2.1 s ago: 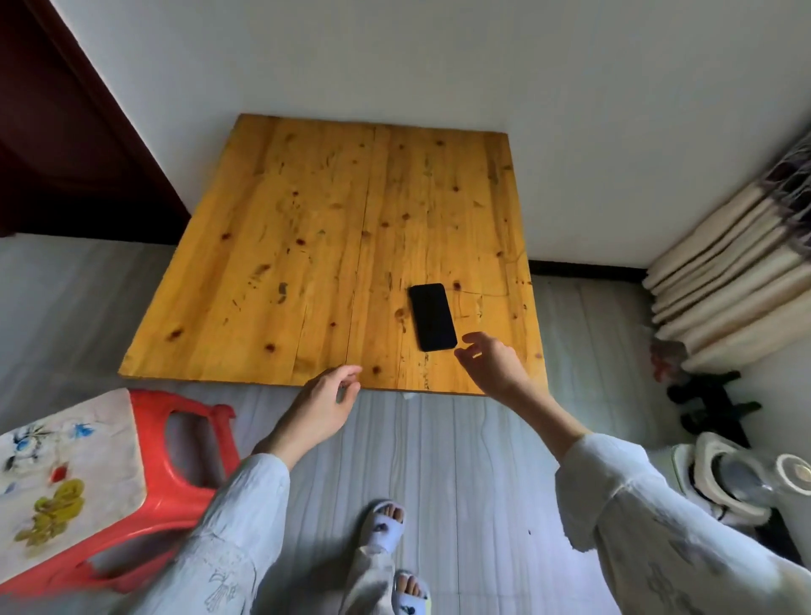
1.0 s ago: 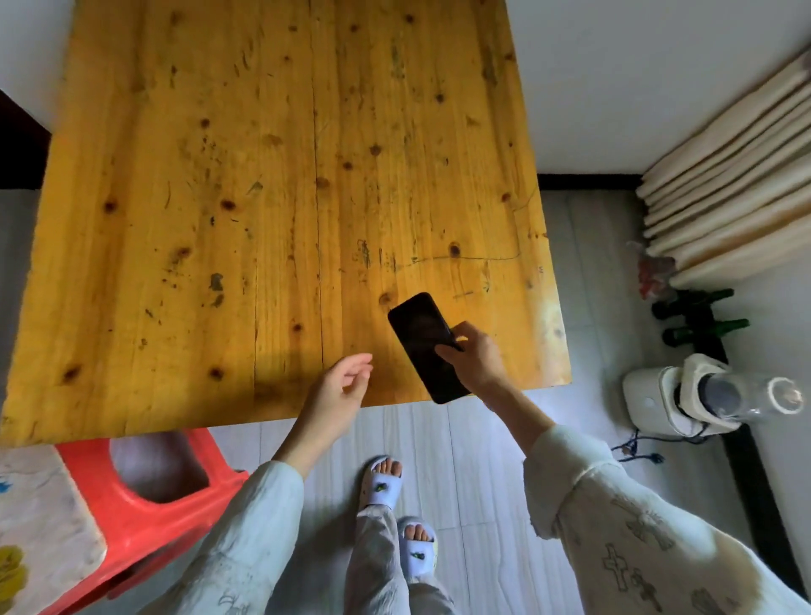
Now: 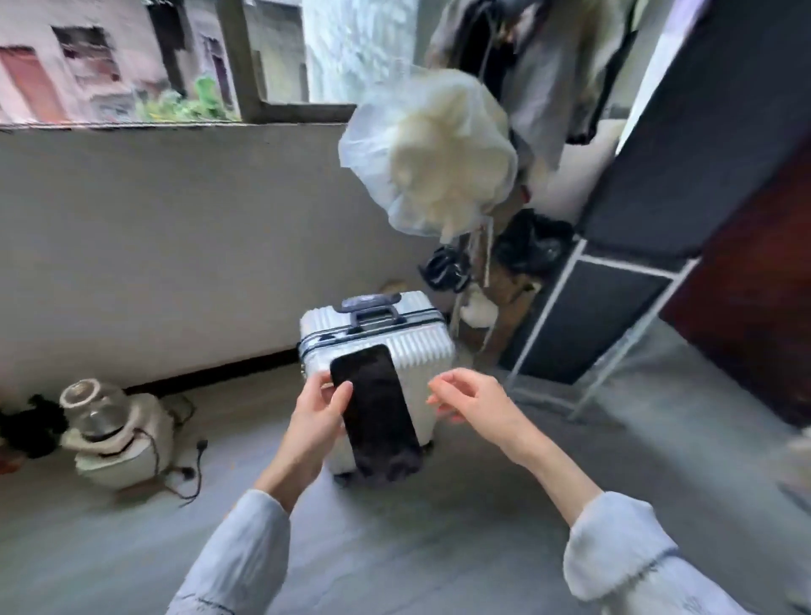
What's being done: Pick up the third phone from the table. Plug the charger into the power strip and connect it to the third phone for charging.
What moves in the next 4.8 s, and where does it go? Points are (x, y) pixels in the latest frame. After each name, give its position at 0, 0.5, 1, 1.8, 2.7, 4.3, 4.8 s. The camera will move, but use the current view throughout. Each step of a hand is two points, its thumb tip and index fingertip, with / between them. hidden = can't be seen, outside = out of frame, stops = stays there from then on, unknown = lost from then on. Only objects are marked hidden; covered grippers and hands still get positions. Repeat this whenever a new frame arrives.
black smartphone: (375, 413) (643, 377) outside outside outside outside outside
left hand: (348, 383)/(350, 381) (656, 329)/(656, 329) outside outside outside outside outside
right hand: (433, 383)/(427, 391) (785, 394)/(770, 395) outside outside outside outside outside

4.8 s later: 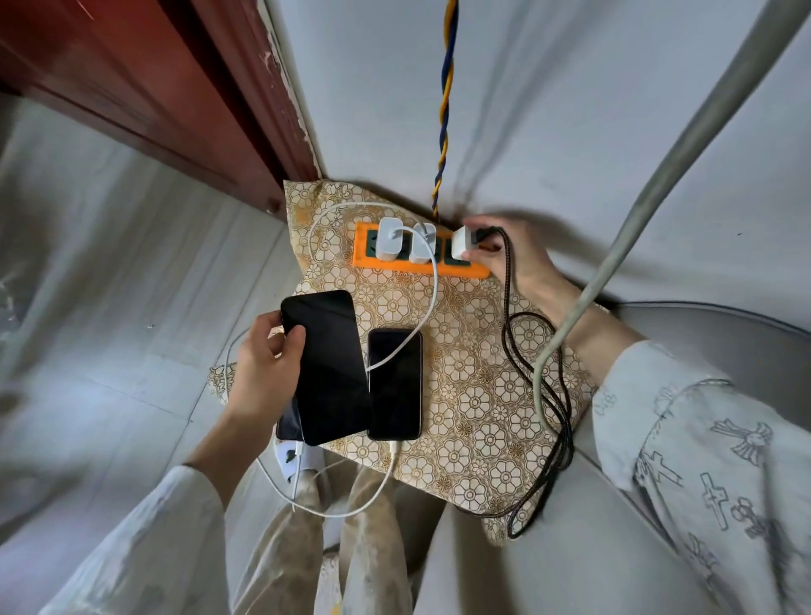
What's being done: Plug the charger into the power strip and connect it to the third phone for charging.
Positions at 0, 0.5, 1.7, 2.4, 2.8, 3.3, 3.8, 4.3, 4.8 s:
black smartphone: (326, 368) (324, 368) (365, 436) (370, 450) (351, 460) (343, 492) (305, 521) (230, 562) (299, 606)
black multi-head charging cable: (539, 387) (539, 391) (546, 418) (545, 437) (565, 447) (572, 512) (559, 563) (479, 549) (505, 496)
left hand: (298, 322)/(298, 311) (296, 324)/(296, 314) (343, 388)/(342, 374) (349, 398)/(344, 379) (326, 406)/(323, 385) (319, 429)/(322, 406) (275, 444)/(292, 421) (225, 476)/(264, 483) (302, 511)/(327, 545)
right hand: (467, 253)/(467, 220) (461, 255)/(459, 228) (532, 391)/(532, 413) (535, 431)/(557, 442) (580, 433)/(576, 457) (588, 516)/(597, 491) (567, 552)/(534, 603) (488, 543)/(473, 522) (497, 475)/(474, 487)

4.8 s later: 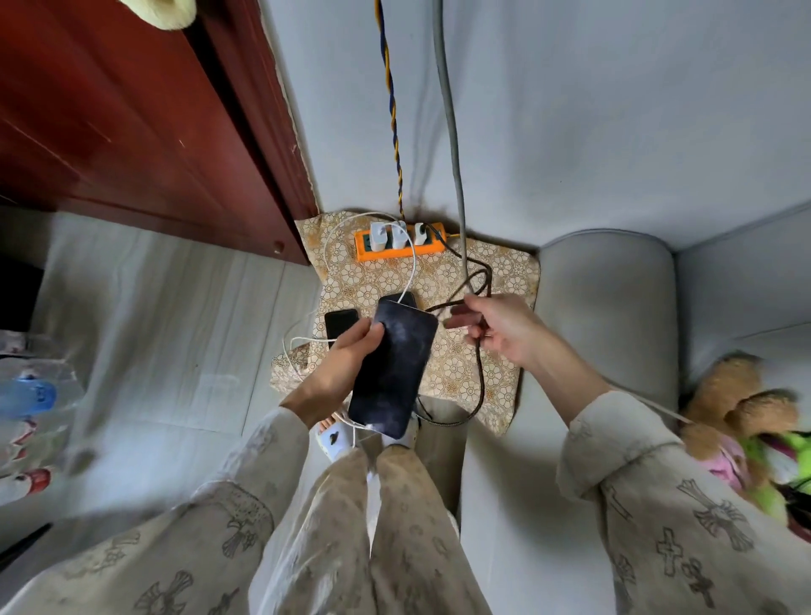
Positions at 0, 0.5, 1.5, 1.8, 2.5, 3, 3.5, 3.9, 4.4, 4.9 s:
black smartphone: (393, 368) (321, 335) (294, 369) (336, 375) (385, 326) (356, 324) (354, 323) (337, 330) (312, 311) (322, 267)
black multi-head charging cable: (471, 317) (473, 333) (377, 274) (358, 245) (369, 252) (433, 338) (424, 348) (437, 341) (449, 288) (424, 209)
left hand: (384, 327)/(398, 341) (292, 298)/(318, 300) (262, 344)/(276, 346) (313, 346)/(324, 346) (362, 319)/(373, 311) (331, 317)/(342, 310) (324, 318)/(337, 309) (309, 328)/(324, 317) (274, 308)/(299, 300) (281, 207)/(327, 203)
right hand: (463, 302)/(455, 312) (448, 318)/(473, 288) (376, 255)/(364, 255) (367, 215)/(361, 218) (373, 237)/(369, 243) (402, 285)/(395, 293) (408, 359)/(416, 375) (432, 354)/(430, 371) (439, 307)/(425, 305) (403, 200)/(392, 207)

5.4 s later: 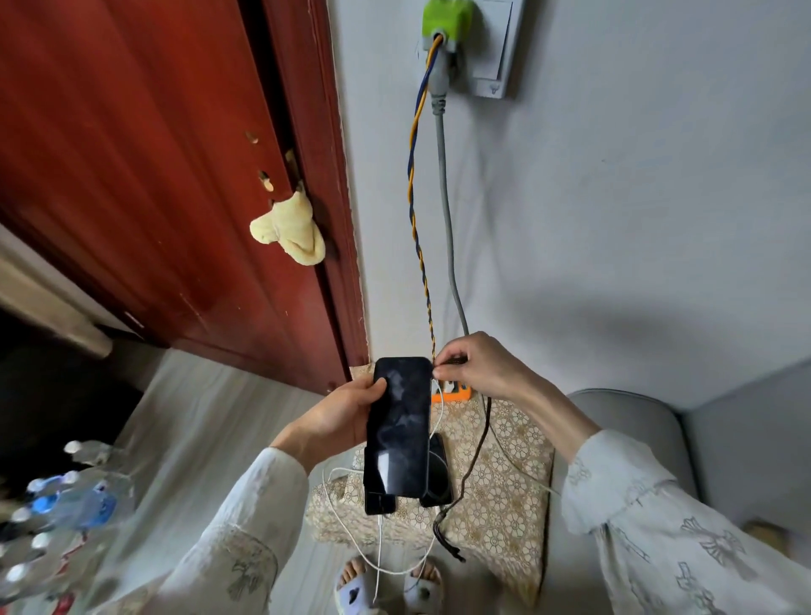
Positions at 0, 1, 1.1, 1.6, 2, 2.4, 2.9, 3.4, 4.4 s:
black smartphone: (400, 426) (372, 391) (353, 395) (349, 401) (393, 376) (330, 341) (382, 373) (313, 336) (357, 377)
black multi-head charging cable: (456, 365) (474, 354) (488, 321) (488, 285) (438, 316) (464, 342) (445, 325) (467, 326) (438, 325)
left hand: (391, 380)/(411, 383) (355, 361)/(365, 363) (339, 363)/(347, 368) (331, 373)/(340, 376) (380, 340)/(389, 349) (307, 312)/(318, 312) (374, 333)/(385, 341) (292, 299)/(304, 300) (350, 334)/(366, 336)
right hand: (431, 370)/(426, 369) (487, 353)/(479, 361) (502, 320)/(495, 323) (490, 284)/(484, 279) (427, 312)/(420, 311) (474, 358)/(474, 377) (423, 325)/(409, 324) (475, 344)/(473, 366) (433, 329)/(436, 341)

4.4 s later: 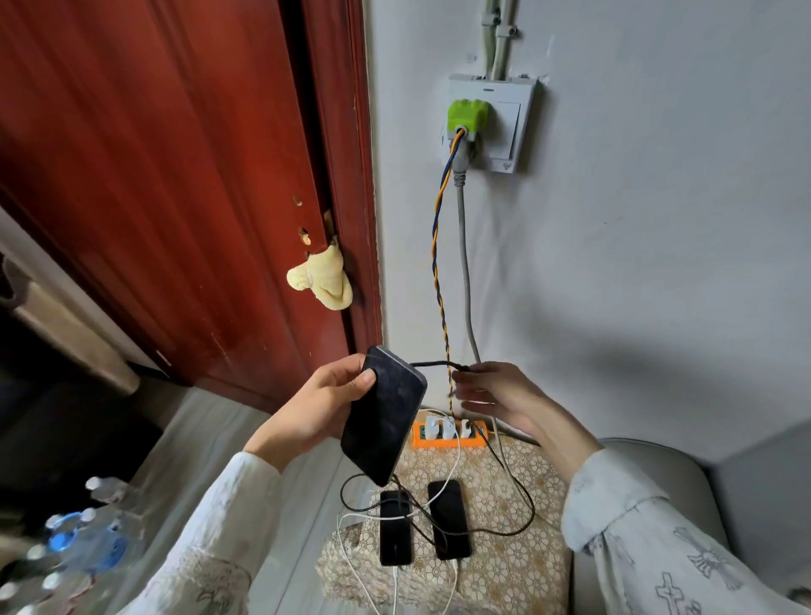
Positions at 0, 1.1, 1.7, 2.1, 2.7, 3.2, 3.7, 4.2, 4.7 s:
black smartphone: (383, 415) (331, 403) (315, 379) (311, 369) (314, 370) (316, 378) (309, 382) (311, 383) (357, 433)
black multi-head charging cable: (456, 368) (460, 453) (449, 466) (446, 478) (442, 480) (437, 483) (438, 485) (442, 492) (411, 542)
left hand: (378, 374)/(391, 377) (297, 380)/(308, 377) (281, 370)/(290, 363) (280, 367)/(287, 359) (284, 371)/(292, 362) (285, 378)/(294, 369) (279, 386)/(289, 377) (277, 383)/(281, 375) (334, 409)/(337, 420)
right hand: (451, 372)/(454, 383) (430, 384)/(415, 387) (411, 385)/(407, 392) (398, 389)/(396, 410) (399, 388)/(392, 411) (396, 393)/(387, 415) (395, 397)/(387, 420) (396, 408)/(390, 429) (418, 444)/(416, 420)

